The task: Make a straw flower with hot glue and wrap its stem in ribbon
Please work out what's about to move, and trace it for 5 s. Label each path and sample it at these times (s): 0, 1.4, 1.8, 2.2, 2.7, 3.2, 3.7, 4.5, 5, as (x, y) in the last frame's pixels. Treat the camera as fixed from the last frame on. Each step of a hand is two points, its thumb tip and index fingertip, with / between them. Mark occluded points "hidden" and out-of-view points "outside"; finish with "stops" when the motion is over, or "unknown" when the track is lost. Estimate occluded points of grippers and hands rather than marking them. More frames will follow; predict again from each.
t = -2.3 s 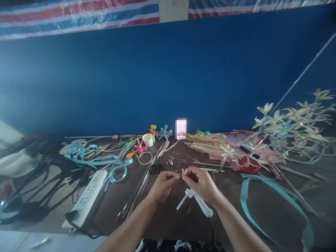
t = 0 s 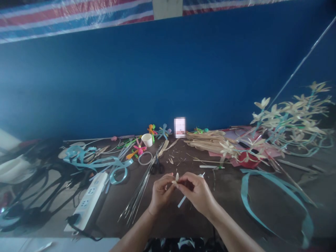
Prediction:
small straw flower: (176, 181) (162, 167) (163, 165) (170, 164) (171, 165) (173, 166) stops
straw petal: hidden hidden (173, 162) (175, 165) (177, 167) (180, 166) (179, 166) (179, 166) hidden
left hand: (177, 184)/(179, 185) (165, 171)/(166, 170) (166, 169)/(167, 167) (172, 168)/(172, 168) (173, 170)/(173, 170) (174, 171)/(175, 172) (177, 174)/(178, 176) (177, 174)/(177, 174) (176, 173)/(175, 173)
right hand: (179, 186)/(177, 185) (173, 166)/(173, 162) (176, 164)/(175, 162) (178, 165)/(176, 166) (180, 166)/(179, 167) (180, 169)/(180, 171) (180, 168)/(180, 174) (180, 170)/(179, 175) (181, 174)/(178, 173)

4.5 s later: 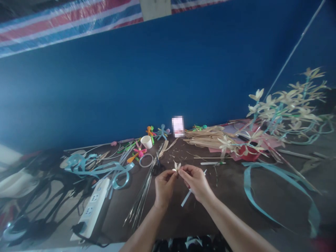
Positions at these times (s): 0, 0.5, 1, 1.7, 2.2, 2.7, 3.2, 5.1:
small straw flower: (176, 168) (175, 167) (175, 168) (178, 168) (177, 169) (176, 172) (176, 172) (168, 165)
left hand: (177, 174)/(177, 174) (176, 173)/(176, 173) (176, 174)/(176, 176) (180, 174)/(181, 175) (180, 175)/(179, 179) (177, 176)/(178, 179) (177, 177)/(179, 179) (169, 170)/(171, 171)
right hand: (180, 170)/(180, 174) (181, 173)/(179, 172) (182, 173)/(179, 176) (183, 173)/(182, 175) (184, 176)/(183, 177) (181, 179)/(180, 180) (181, 173)/(180, 176) (177, 158)/(179, 155)

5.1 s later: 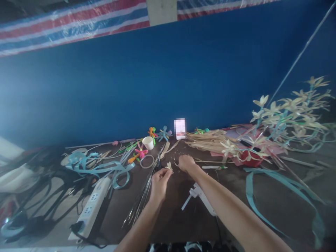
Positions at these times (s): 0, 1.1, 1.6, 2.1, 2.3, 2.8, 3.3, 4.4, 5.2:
small straw flower: (170, 167) (173, 165) (173, 166) (172, 166) (173, 166) (173, 169) (172, 168) (176, 169) (177, 169)
white hot glue gun: (202, 196) (202, 196) (202, 196) (202, 196) (202, 196) (202, 196) (202, 196) (200, 189) (201, 190)
straw petal: hidden (180, 167) (179, 169) (178, 171) (178, 171) (178, 174) hidden hidden hidden
left hand: (171, 171)/(172, 173) (175, 170)/(175, 172) (175, 171)/(175, 173) (175, 172)/(175, 173) (175, 172)/(175, 173) (175, 173)/(175, 176) (174, 174)/(174, 176) (177, 174)/(180, 177) (178, 175)/(180, 179)
right hand: (179, 160)/(180, 157) (184, 176)/(183, 178) (185, 174)/(182, 178) (183, 175)/(179, 178) (183, 175)/(179, 179) (183, 179)/(180, 182) (187, 183)/(185, 179) (199, 203)/(201, 203) (197, 204)/(201, 203)

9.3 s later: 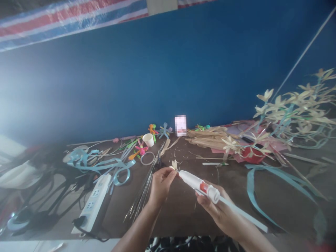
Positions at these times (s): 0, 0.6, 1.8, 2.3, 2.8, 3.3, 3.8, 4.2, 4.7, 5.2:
small straw flower: (175, 167) (167, 165) (177, 168) (178, 168) (177, 169) (177, 170) (178, 169) (180, 165) (181, 165) (179, 167)
white hot glue gun: (200, 187) (207, 182) (196, 194) stops
left hand: (176, 171)/(178, 176) (170, 170)/(171, 170) (180, 174)/(181, 175) (181, 174)/(183, 176) (180, 175)/(183, 177) (179, 176)/(181, 179) (180, 175)/(182, 177) (183, 171)/(186, 171) (182, 171)/(185, 175) (181, 173)/(183, 173)
right hand: (199, 197)/(198, 196) (208, 194)/(208, 187) (186, 176)/(182, 174) (186, 176)/(182, 175) (186, 176)/(181, 177) (185, 178)/(180, 179) (185, 177)/(181, 178) (187, 173)/(183, 172) (186, 173)/(184, 172) (184, 175)/(183, 173)

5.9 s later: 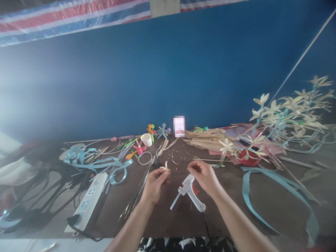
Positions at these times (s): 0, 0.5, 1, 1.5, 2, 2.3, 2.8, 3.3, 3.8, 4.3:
small straw flower: (165, 167) (161, 167) (163, 164) (168, 162) (171, 164) (171, 163) (172, 166) stops
straw petal: (175, 162) (175, 162) (170, 157) (177, 160) (177, 162) (177, 162) (179, 172) (179, 169) (178, 166) (181, 165)
left hand: (168, 173)/(168, 173) (163, 171)/(165, 171) (166, 169)/(167, 169) (171, 167)/(172, 168) (173, 169)/(173, 169) (173, 169)/(174, 169) (173, 170)/(175, 171) (175, 171)/(175, 172) (175, 170)/(175, 171) (176, 172)/(178, 173)
right hand: (190, 169)/(189, 170) (178, 163)/(178, 162) (173, 161)/(173, 164) (180, 164)/(180, 167) (180, 166)/(181, 167) (180, 166)/(181, 168) (183, 173)/(183, 174) (183, 167)/(181, 165) (178, 171)/(179, 174) (181, 170)/(181, 173)

